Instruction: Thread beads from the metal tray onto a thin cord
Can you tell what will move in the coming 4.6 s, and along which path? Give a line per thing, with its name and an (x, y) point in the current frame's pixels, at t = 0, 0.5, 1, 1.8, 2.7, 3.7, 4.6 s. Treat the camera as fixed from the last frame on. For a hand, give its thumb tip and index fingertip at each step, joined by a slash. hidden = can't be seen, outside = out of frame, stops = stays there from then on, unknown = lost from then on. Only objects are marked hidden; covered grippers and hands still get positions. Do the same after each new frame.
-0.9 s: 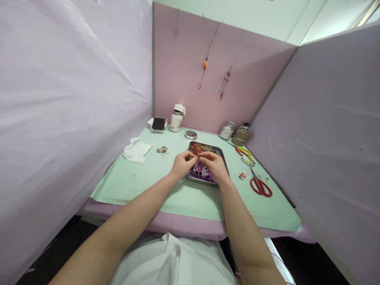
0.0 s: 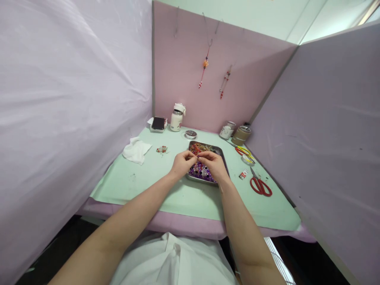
left hand: (197, 158)/(195, 161) (197, 157)/(197, 160) (197, 157)/(197, 159) (197, 154)/(197, 159) (191, 149)/(190, 154) (194, 151)/(192, 154) (197, 158)/(197, 154)

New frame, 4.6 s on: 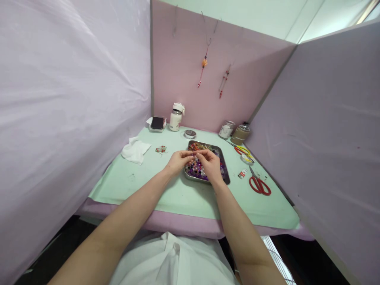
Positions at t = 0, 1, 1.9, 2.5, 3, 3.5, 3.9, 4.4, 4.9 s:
left hand: (196, 158)/(196, 154) (193, 157)/(196, 157) (194, 158)/(194, 162) (191, 157)/(191, 162) (194, 158)/(195, 162) (194, 158)/(195, 162) (192, 155)/(193, 158) stops

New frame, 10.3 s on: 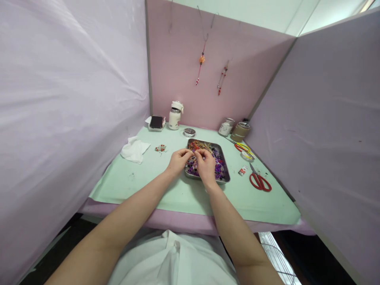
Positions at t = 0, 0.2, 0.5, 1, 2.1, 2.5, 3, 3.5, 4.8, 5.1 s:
right hand: (197, 151)/(195, 153) (196, 151)/(195, 153) (196, 152)/(195, 151) (197, 153)/(195, 154) (205, 167)/(203, 166) (203, 198)/(201, 191) (210, 209)/(204, 208) (208, 156)/(206, 157) (198, 151)/(196, 154) (198, 151)/(196, 154)

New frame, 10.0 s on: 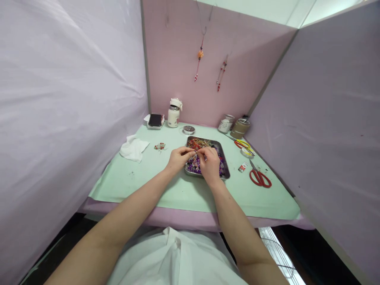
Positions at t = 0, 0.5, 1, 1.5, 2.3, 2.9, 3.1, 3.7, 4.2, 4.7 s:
left hand: (196, 153)/(195, 151) (192, 150)/(192, 148) (191, 149)/(190, 147) (192, 150)/(191, 148) (192, 150)/(192, 148) (192, 150)/(194, 148) (193, 150)/(195, 147) (191, 151)/(193, 152) (191, 152)/(191, 154) (187, 148)/(189, 148)
right hand: (199, 151)/(197, 155) (200, 151)/(198, 154) (198, 158)/(197, 161) (193, 185)/(188, 186) (193, 151)/(189, 150) (194, 151)/(191, 149) (195, 150)/(192, 149) (195, 152)/(192, 152) (195, 153)/(192, 153) (198, 150)/(196, 151)

